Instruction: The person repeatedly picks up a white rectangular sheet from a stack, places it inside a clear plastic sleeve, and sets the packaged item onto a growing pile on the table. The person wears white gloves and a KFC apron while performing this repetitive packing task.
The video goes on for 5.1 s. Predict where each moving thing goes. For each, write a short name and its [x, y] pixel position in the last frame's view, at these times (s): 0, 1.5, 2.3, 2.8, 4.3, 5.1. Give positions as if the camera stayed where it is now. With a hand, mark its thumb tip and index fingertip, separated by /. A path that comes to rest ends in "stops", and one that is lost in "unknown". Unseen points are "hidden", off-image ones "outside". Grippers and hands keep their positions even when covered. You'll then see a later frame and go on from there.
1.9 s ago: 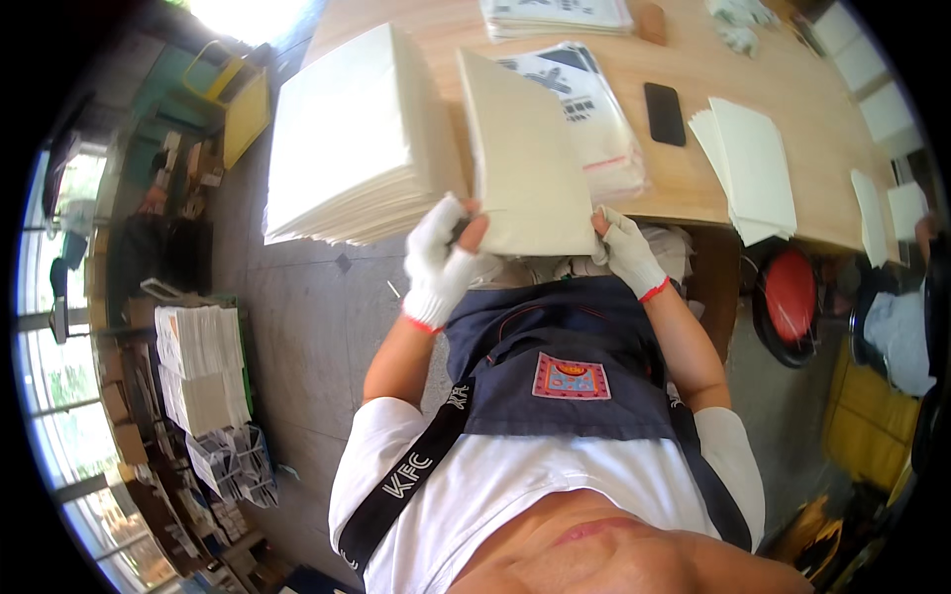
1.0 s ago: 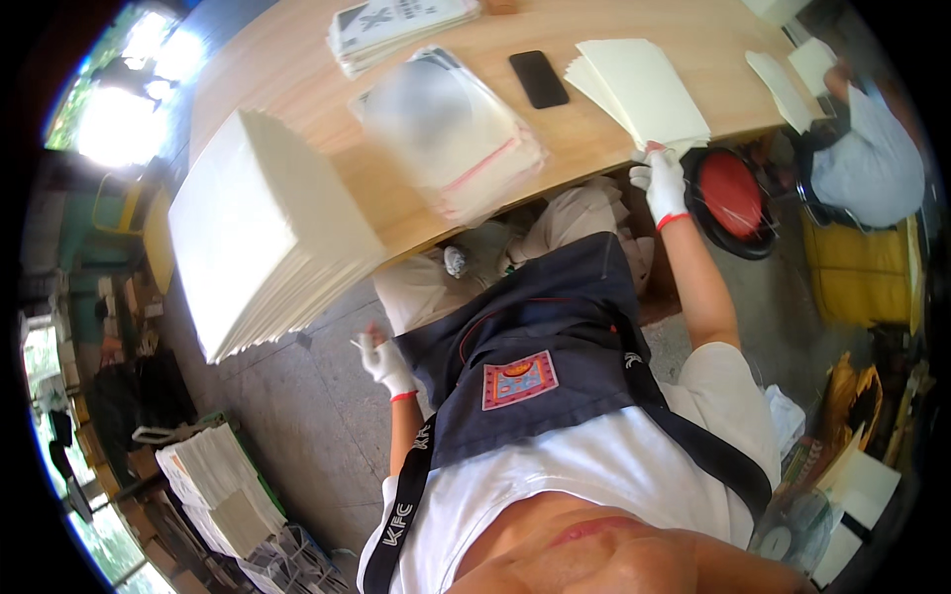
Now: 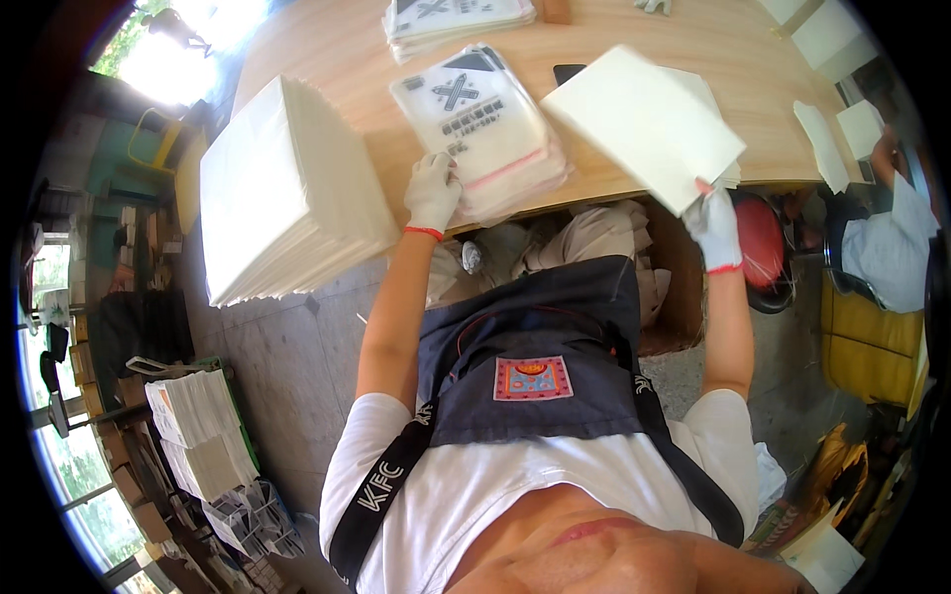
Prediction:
white rectangular sheet: [643, 126] [488, 189] [466, 155] [462, 162] [251, 180] [251, 180]
clear printed plastic sleeve: [475, 126] [482, 178] [465, 160] [463, 169] [249, 181] [251, 180]
left hand: [449, 177]/[451, 166] [491, 250]/[496, 241] [452, 244]/[461, 243] [449, 253]/[452, 236] [213, 285]/[205, 254] [484, 178]/[481, 164]
right hand: [696, 180]/[688, 170] [525, 240]/[521, 232] [475, 251]/[476, 243] [637, 242]/[645, 241] [313, 174]/[328, 190] [691, 166]/[679, 171]

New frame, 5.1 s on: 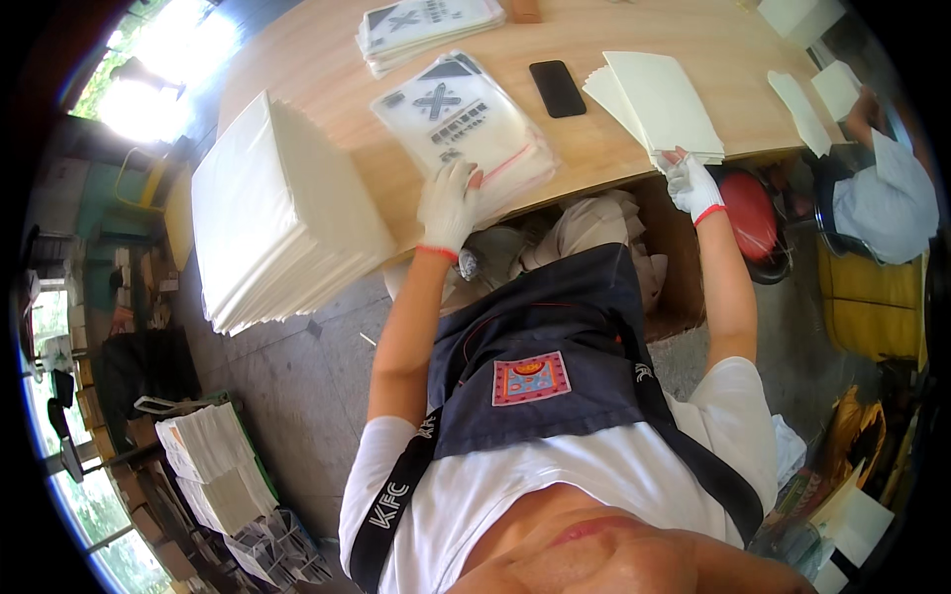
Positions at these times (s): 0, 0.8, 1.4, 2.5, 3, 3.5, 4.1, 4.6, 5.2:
white rectangular sheet: [664, 104] [672, 108] [550, 232] [532, 222] [501, 219] [492, 186] [466, 159] [471, 168] [463, 185]
clear printed plastic sleeve: [461, 131] [464, 132] [460, 133] [448, 142] [440, 149] [485, 179] [469, 163] [475, 176] [463, 185]
left hand: [476, 181]/[471, 167] [434, 192]/[436, 185] [438, 207]/[443, 195] [426, 217]/[425, 214] [452, 212]/[459, 198] [511, 249]/[513, 238] [462, 247]/[469, 246] [452, 259]/[452, 254] [447, 259]/[443, 255]
right hand: [676, 149]/[665, 155] [695, 145]/[689, 141] [616, 256]/[600, 249] [588, 265]/[576, 266] [557, 258]/[546, 257] [531, 235]/[525, 230] [478, 251]/[481, 241] [676, 246]/[677, 246] [541, 217]/[549, 210]

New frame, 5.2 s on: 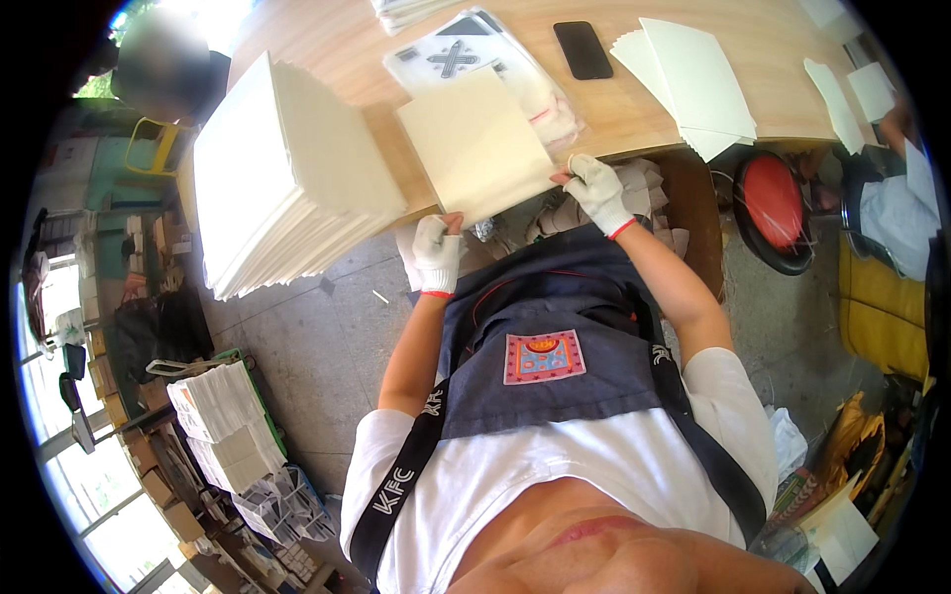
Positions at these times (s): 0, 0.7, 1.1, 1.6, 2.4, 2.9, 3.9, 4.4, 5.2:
white rectangular sheet: [475, 146] [351, 138] [245, 167] stops
clear printed plastic sleeve: [475, 146] [351, 138] [245, 167] stops
white rectangular sheet: [698, 79] [698, 79] [698, 79] [699, 81] [704, 78] [652, 125] [572, 189] [558, 184] [482, 121]
clear printed plastic sleeve: [483, 67] [483, 67] [483, 67] [483, 67] [475, 91] [465, 91] [468, 89] [460, 97] [482, 124]
left hand: [458, 222]/[454, 218] [310, 254]/[301, 237] [220, 285]/[211, 257] [416, 271]/[413, 255] [457, 142]/[460, 127] [440, 152]/[445, 141] [448, 164]/[459, 155] [460, 179]/[460, 155] [527, 205]/[531, 199]
right hand: [557, 181]/[566, 174] [471, 144]/[464, 157] [306, 148]/[329, 166] [695, 132]/[686, 131] [710, 113]/[701, 114] [712, 179]/[698, 162] [641, 229]/[625, 213] [614, 231]/[600, 224] [543, 169]/[531, 166]

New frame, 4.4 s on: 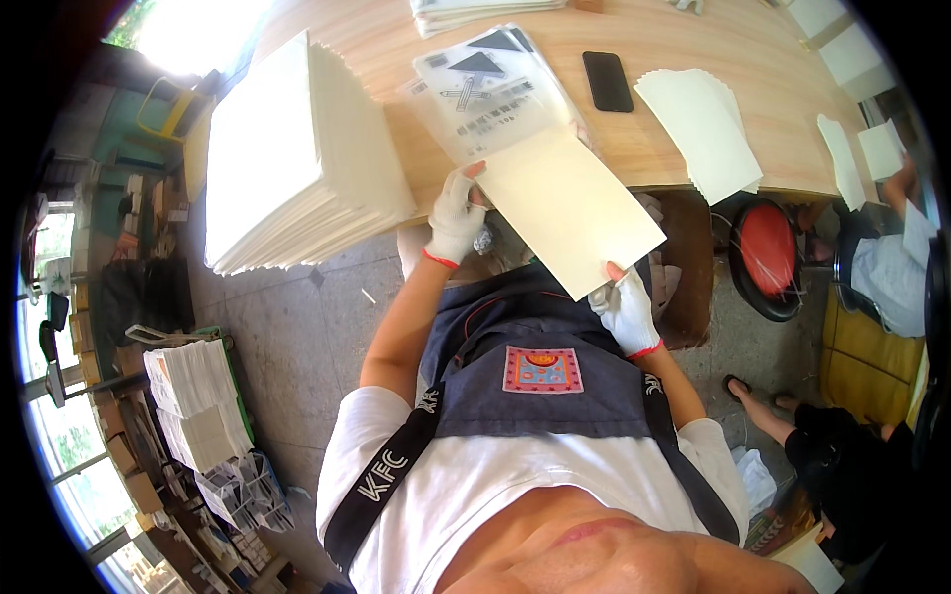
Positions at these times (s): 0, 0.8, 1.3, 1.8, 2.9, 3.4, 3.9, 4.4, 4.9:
white rectangular sheet: [569, 209] [500, 137] [496, 137] [498, 144] [450, 157] [258, 151] stops
clear printed plastic sleeve: [490, 110] [502, 140] [499, 142] [501, 152] [450, 157] [259, 151] stops
white rectangular sheet: [709, 131] [709, 131] [709, 131] [709, 131] [709, 131] [709, 131] [709, 131] [718, 134] [600, 210]
clear printed plastic sleeve: hidden [534, 92] [534, 92] [534, 92] [534, 92] [534, 92] [534, 92] [534, 92] [498, 96]
left hand: [473, 190]/[477, 166] [531, 225]/[537, 220] [480, 226]/[487, 227] [466, 232]/[465, 223] [406, 235]/[399, 218] [216, 255]/[212, 229] [413, 267]/[415, 250] [492, 162]/[493, 146] [465, 153]/[473, 144]
right hand: [614, 262]/[602, 253] [553, 193]/[541, 188] [494, 229]/[497, 220] [687, 268]/[692, 270] [531, 202]/[523, 208] [343, 136]/[358, 153] [725, 190]/[720, 195] [743, 167]/[738, 172] [675, 223]/[657, 207]

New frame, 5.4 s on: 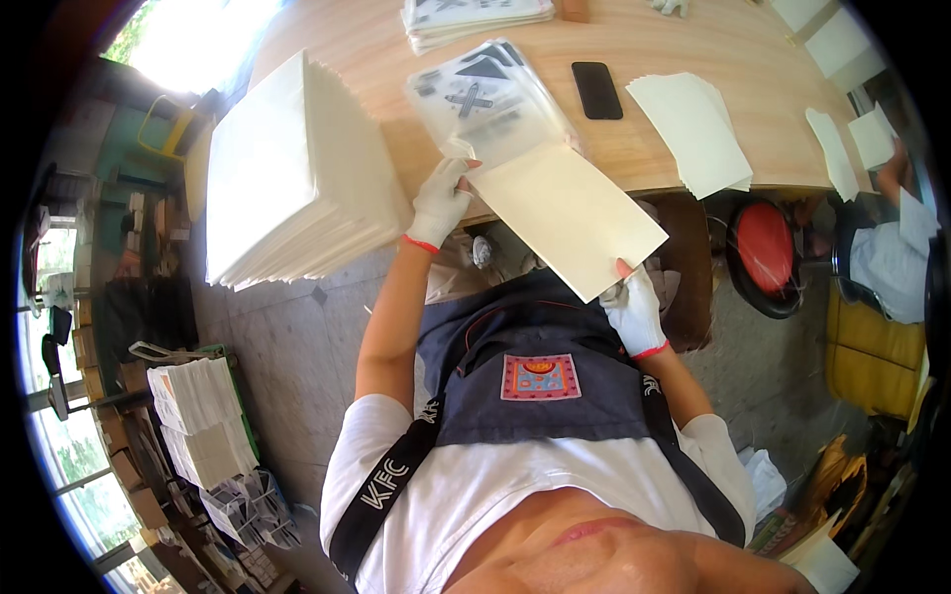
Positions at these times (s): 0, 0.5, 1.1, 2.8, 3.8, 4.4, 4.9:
white rectangular sheet: [566, 217] [548, 214] [517, 211] [494, 160] [481, 166] [263, 159] [258, 168]
clear printed plastic sleeve: [487, 116] [479, 127] [473, 143] [496, 168] [481, 166] [263, 160] [258, 168]
left hand: [460, 183]/[473, 171] [483, 191]/[503, 177] [483, 224]/[501, 214] [459, 251]/[453, 242] [446, 214]/[433, 210] [212, 272]/[202, 244] [472, 265]/[462, 238]
right hand: [621, 261]/[612, 248] [603, 273]/[588, 261] [560, 271]/[553, 262] [683, 278]/[692, 278] [551, 214]/[551, 224] [325, 162]/[344, 182] [711, 198]/[707, 202]

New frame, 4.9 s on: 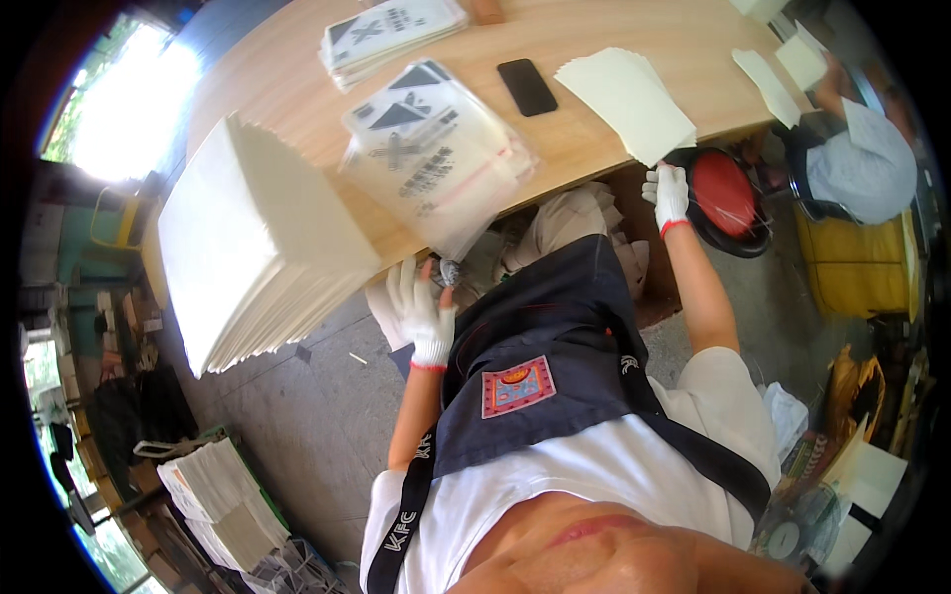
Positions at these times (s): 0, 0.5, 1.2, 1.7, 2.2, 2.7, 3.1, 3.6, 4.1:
white rectangular sheet: [630, 104] [635, 101] [558, 216] [526, 206] [498, 214] [495, 222] [441, 174] stops
clear printed plastic sleeve: [423, 175] [416, 152] [411, 153] [410, 152] [402, 160] [420, 178] [443, 176] [435, 178] [444, 183]
left hand: [446, 288]/[430, 265] [447, 192]/[442, 171] [438, 205]/[438, 186] [410, 213]/[414, 202] [415, 226]/[404, 201] [451, 233]/[473, 214] [489, 255]/[493, 246] [441, 260]/[447, 261] [433, 274]/[432, 270]
right hand: [661, 163]/[659, 167] [676, 135]/[665, 146] [632, 195]/[605, 182] [594, 220]/[582, 204] [562, 247]/[549, 234] [562, 260]/[549, 251] [507, 215]/[491, 216] [460, 259]/[460, 250] [655, 231]/[656, 227]

